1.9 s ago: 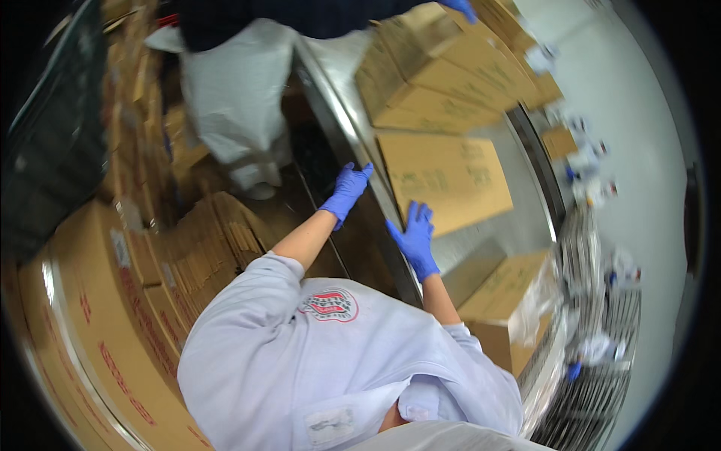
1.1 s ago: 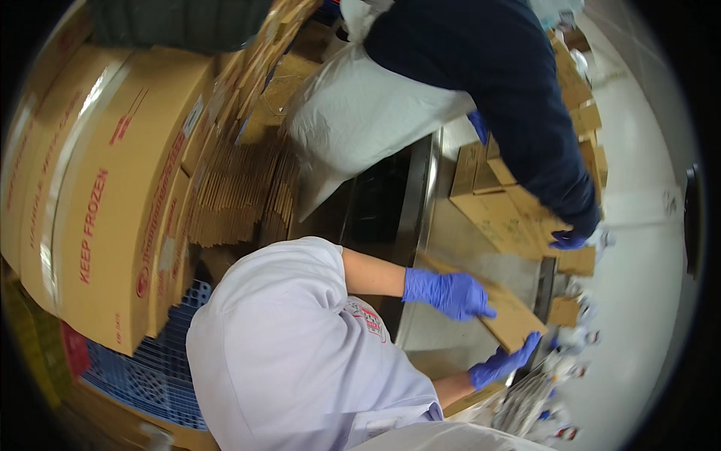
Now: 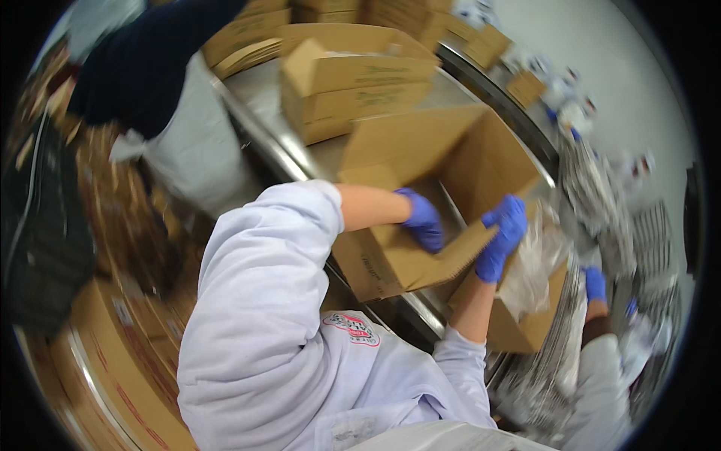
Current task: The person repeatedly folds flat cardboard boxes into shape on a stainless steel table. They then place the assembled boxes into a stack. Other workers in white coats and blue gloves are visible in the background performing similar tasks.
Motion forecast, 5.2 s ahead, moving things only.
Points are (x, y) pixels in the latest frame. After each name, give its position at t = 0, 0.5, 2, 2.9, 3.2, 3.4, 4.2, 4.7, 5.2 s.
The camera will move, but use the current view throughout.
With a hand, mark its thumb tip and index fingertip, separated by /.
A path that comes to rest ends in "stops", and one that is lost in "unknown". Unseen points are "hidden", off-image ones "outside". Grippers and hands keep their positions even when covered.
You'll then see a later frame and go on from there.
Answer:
brown cardboard box with green print: (434, 197) (425, 200) (547, 301) (523, 284) (525, 277) (532, 283) stops
brown cardboard box with green print: hidden hidden hidden (247, 298) (247, 298) (239, 284) (252, 278) (294, 227) (403, 213)
left hand: (441, 244)/(441, 239) (469, 190)/(484, 182) (474, 338)/(483, 337) (251, 282)/(220, 267) (250, 299)/(221, 282) (252, 291)/(228, 280) (250, 277)/(237, 270) (218, 233)/(255, 171) (431, 212)/(452, 159)
right hand: (498, 211)/(496, 219) (490, 217)/(484, 229) (561, 314)/(590, 290) (538, 249)/(546, 216) (532, 240)/(545, 219) (519, 212)/(530, 184) (365, 263)/(382, 215) (317, 253)/(356, 208) (448, 209)/(477, 222)

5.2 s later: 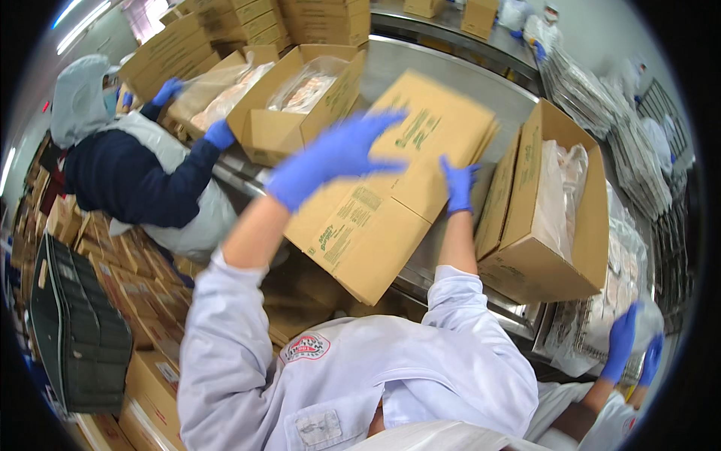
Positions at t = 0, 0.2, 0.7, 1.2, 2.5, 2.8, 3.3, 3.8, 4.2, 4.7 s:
brown cardboard box with green print: (389, 186) (377, 186) (385, 163) (369, 167) (364, 160) (356, 141) (658, 266) (576, 185) (573, 179) (570, 195)
brown cardboard box with green print: hidden hidden (371, 184) (371, 184) (371, 184) (371, 184) (371, 184) (371, 184) (376, 189) (329, 164)
left hand: (393, 176)/(393, 114) (352, 288)/(367, 233) (337, 264)/(339, 242) (317, 225)/(321, 211) (371, 179)/(344, 128) (322, 243)/(289, 186) (512, 301)/(539, 264) (484, 295)/(477, 301) (413, 253)/(411, 229) (250, 135)/(273, 117)
right hand: (432, 163)/(469, 164) (411, 184)/(453, 181) (439, 190)/(444, 130) (371, 201)/(383, 163) (449, 94)/(448, 95) (435, 179)/(421, 169) unknown

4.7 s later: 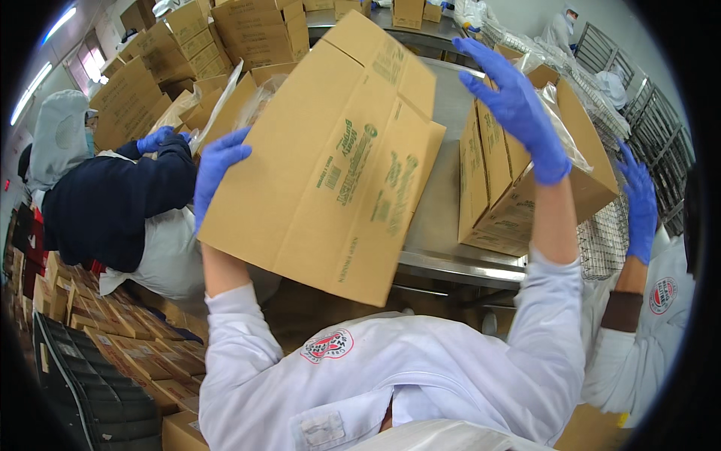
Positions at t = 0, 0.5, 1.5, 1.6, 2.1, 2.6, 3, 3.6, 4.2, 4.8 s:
brown cardboard box with green print: (327, 169) (312, 183) (344, 165) (347, 155) (367, 169) (356, 156) (412, 86) (597, 120) (559, 119) (561, 126)
brown cardboard box with green print: hidden (412, 167) (412, 167) (412, 167) (412, 167) (412, 167) (412, 167) (412, 167) (369, 193) (326, 165)
left hand: (255, 148)/(271, 129) (278, 159)/(290, 141) (345, 194)/(346, 187) (377, 147)/(384, 128) (340, 121)/(339, 95) (362, 221)/(317, 170) (311, 154)/(298, 95) (555, 242)/(553, 262) (408, 232)/(404, 205) (336, 124)/(334, 107)
right hand: (465, 77)/(464, 43) (364, 212)/(391, 161) (394, 144)/(417, 145) (392, 130)/(408, 143) (349, 124)/(358, 134) (418, 162)/(424, 161) (527, 62)/(528, 31) (627, 111)/(629, 72) (530, 56)/(543, 41) (512, 69)/(535, 55)

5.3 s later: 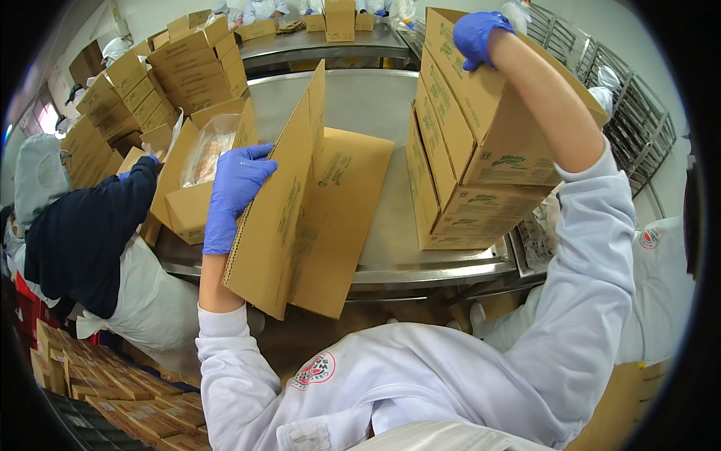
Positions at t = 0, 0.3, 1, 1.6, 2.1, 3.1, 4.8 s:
brown cardboard box with green print: (501, 107) (505, 106) (498, 103) (504, 122) (505, 168) stops
brown cardboard box with green print: (279, 197) (278, 194) (280, 198) (271, 208) (270, 216) (277, 198) hidden
left hand: (273, 164)/(270, 146) (272, 164)/(269, 148) (280, 166)/(275, 150) (266, 157)/(276, 152) (252, 168)/(247, 145) (305, 136)/(315, 113) (605, 208)/(548, 53)
right hand: (470, 68)/(474, 48) (448, 83)/(453, 55) (434, 79)/(442, 48) (460, 109)/(466, 71) (270, 207)/(255, 150) (312, 146)/(331, 157) unknown

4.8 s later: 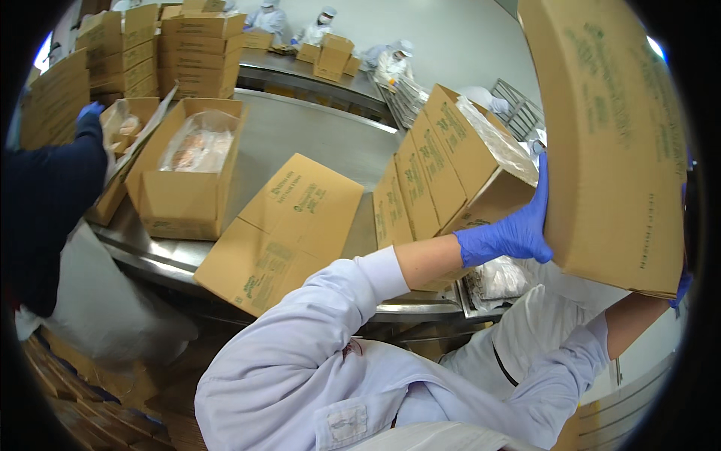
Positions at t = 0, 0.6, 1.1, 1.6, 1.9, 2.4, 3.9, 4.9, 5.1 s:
brown cardboard box with green print: (403, 209) (403, 209) (403, 209) (403, 209) (403, 209) (403, 209) (416, 186) (396, 147) (396, 147)
brown cardboard box with plastic liner: (386, 220) (386, 220) (386, 220) (386, 220) (386, 220) (386, 220) (414, 186) (393, 161) (393, 161)
brown cardboard box with green print: (426, 192) (426, 192) (426, 192) (426, 192) (426, 192) (426, 192) (424, 175) (404, 131) (404, 131)
brown cardboard box with green print: (473, 163) (473, 163) (473, 163) (473, 163) (473, 163) (473, 163) (431, 162) (413, 111) (413, 111)
brown cardboard box with green print: (608, 147) (491, 141) (508, 189) (461, 166) (468, 132) (468, 132) (458, 124) (428, 84) (428, 84)
brown cardboard box with green print: (282, 237) (282, 237) (282, 237) (282, 237) (282, 237) (282, 237) (282, 237) (289, 255) (310, 228)
left hand: (561, 248)/(541, 148) (517, 185)/(488, 109) (512, 184)/(505, 118) (501, 181)/(499, 146) (486, 170)/(486, 131) (484, 174)/(487, 135) (440, 128)/(420, 85) (249, 253)/(226, 235) (258, 235)/(244, 236)

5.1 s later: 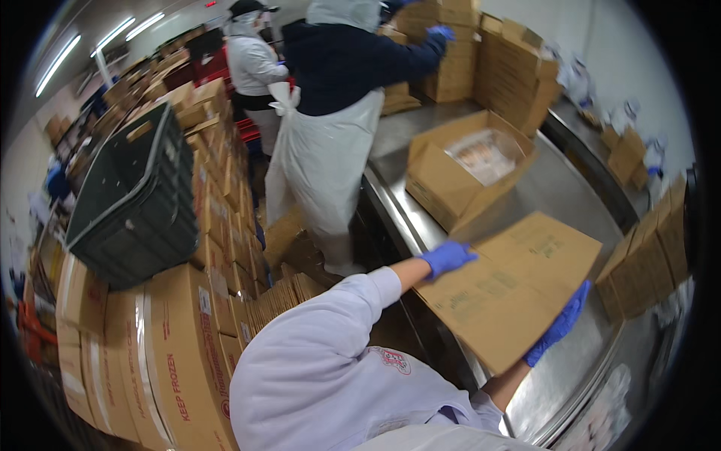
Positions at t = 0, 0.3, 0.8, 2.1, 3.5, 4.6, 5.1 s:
brown cardboard box with green print: (513, 288) (507, 301) (525, 300) (531, 314) (576, 369) stops
left hand: (477, 259)/(468, 251) (518, 271)/(542, 266) (540, 285)/(515, 289) (566, 231)/(559, 218) (569, 361)/(567, 336) (357, 307)/(348, 305) (324, 313)/(302, 303)
right hand: (579, 306)/(581, 285) (555, 263)/(547, 243) (590, 319)/(584, 325) (541, 328)/(555, 313) (577, 411)/(581, 402) (498, 421)/(486, 439) (441, 336)/(442, 342)

